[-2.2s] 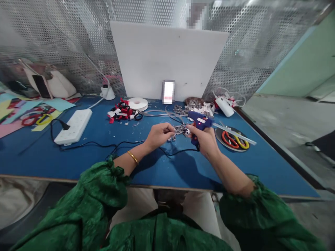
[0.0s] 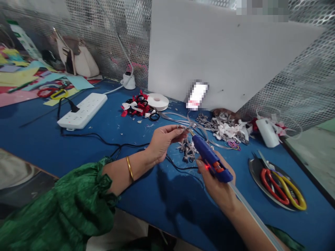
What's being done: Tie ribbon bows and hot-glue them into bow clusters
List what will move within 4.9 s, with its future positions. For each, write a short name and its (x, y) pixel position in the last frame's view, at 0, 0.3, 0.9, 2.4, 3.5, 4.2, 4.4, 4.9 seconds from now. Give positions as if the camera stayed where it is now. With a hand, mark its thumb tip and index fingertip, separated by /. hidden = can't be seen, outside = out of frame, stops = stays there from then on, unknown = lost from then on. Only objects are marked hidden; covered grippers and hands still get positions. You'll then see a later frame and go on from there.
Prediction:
blue hot glue gun: (210, 159) (209, 158) (205, 162) (192, 168) (206, 153) (202, 153) (201, 153) (199, 153)
grey ribbon bow: (185, 130) (184, 129) (181, 139) (170, 141) stops
left hand: (186, 130)/(186, 129) (187, 130)/(187, 129) (182, 139)/(184, 138) (182, 130)/(180, 131) (168, 114)/(169, 118) (171, 110)/(171, 113) (172, 110)/(172, 110) (170, 106)/(164, 121)
right hand: (196, 162)/(200, 157) (195, 162)/(199, 160) (197, 164)/(198, 157) (196, 169)/(192, 161) (195, 157)/(197, 155) (193, 159)/(194, 156) (193, 158)/(195, 156) (191, 159)/(194, 159)

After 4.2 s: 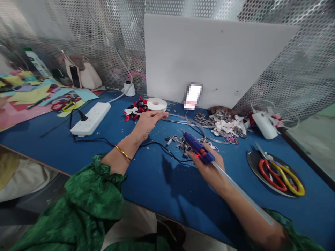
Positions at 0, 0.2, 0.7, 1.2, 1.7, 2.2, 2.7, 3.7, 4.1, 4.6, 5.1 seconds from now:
left hand: (167, 112)/(168, 114) (168, 112)/(169, 112) (166, 108)/(162, 122) (170, 113)/(167, 121) (171, 115)/(168, 122) (170, 114)/(165, 127) (171, 117)/(169, 125) (166, 115)/(164, 118) (159, 111)/(157, 119) (156, 111)/(154, 118) (158, 113)/(155, 118)

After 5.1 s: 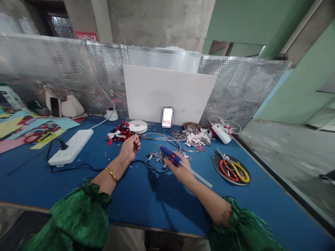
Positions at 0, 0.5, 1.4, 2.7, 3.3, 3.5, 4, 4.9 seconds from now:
blue hot glue gun: (170, 155) (189, 147) (190, 152) stops
left hand: (139, 135)/(137, 139) (145, 137)/(145, 140) (131, 140)/(132, 145) (143, 150)/(147, 149) (146, 150)/(151, 149) (146, 148)/(149, 147) (130, 141)/(137, 154) (133, 147)/(130, 148)
right hand: (166, 160)/(169, 162) (182, 147)/(182, 152) (183, 151)/(185, 155) stops

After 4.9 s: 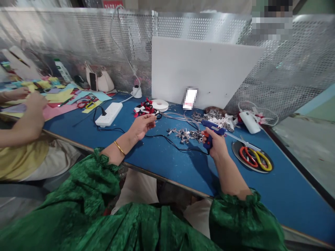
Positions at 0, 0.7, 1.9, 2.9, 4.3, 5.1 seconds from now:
blue hot glue gun: (213, 129) (214, 129) (212, 129) (198, 134) (196, 138) (195, 138)
grey ribbon bow: (171, 131) (171, 131) (171, 131) (178, 127) (179, 125) (179, 125)
left hand: (157, 116)/(154, 118) (155, 116)/(151, 123) (165, 121)/(166, 121) (179, 127)/(179, 127) stops
right hand: (205, 128)/(206, 131) (206, 127)/(206, 131) (205, 128)/(205, 131) (190, 136)/(190, 141) (186, 140)/(190, 145) (186, 139)/(190, 144)

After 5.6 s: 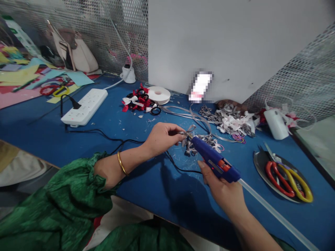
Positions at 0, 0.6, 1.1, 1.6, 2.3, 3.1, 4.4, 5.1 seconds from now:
blue hot glue gun: (215, 160) (214, 160) (215, 160) (215, 159) (216, 160) (217, 160) (215, 160) (243, 169)
right hand: (199, 161)/(202, 165) (199, 161)/(202, 166) (199, 161)/(202, 166) (200, 161)/(201, 165) (199, 161)/(203, 165) (201, 161)/(205, 166) (199, 161)/(203, 167) (217, 163)/(214, 163)

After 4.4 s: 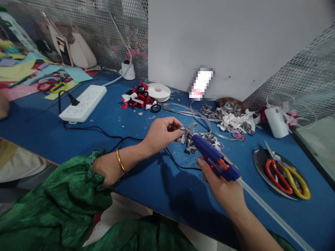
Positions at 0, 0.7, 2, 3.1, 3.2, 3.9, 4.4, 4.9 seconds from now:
blue hot glue gun: (215, 158) (243, 167) (193, 173) (161, 137) stops
grey ribbon bow: (187, 130) (186, 131) (157, 126) (148, 160) (165, 161) (224, 173) (218, 164) (214, 153)
pink elastic hair tie: hidden hidden hidden hidden hidden (216, 141) (240, 135) (235, 149)
left hand: (185, 132)/(183, 132) (184, 132)/(182, 131) (157, 128)/(155, 124) (147, 163)/(144, 154) (168, 173)/(163, 162) (224, 175)/(218, 171) (219, 165)/(215, 162) (217, 152)/(211, 149)
right hand: (199, 159)/(203, 165) (217, 161)/(214, 161) (192, 183)/(188, 180) (150, 149)/(152, 146) (160, 171)/(161, 161) (220, 142)/(218, 142) (244, 138)/(241, 135) (239, 147)/(236, 144)

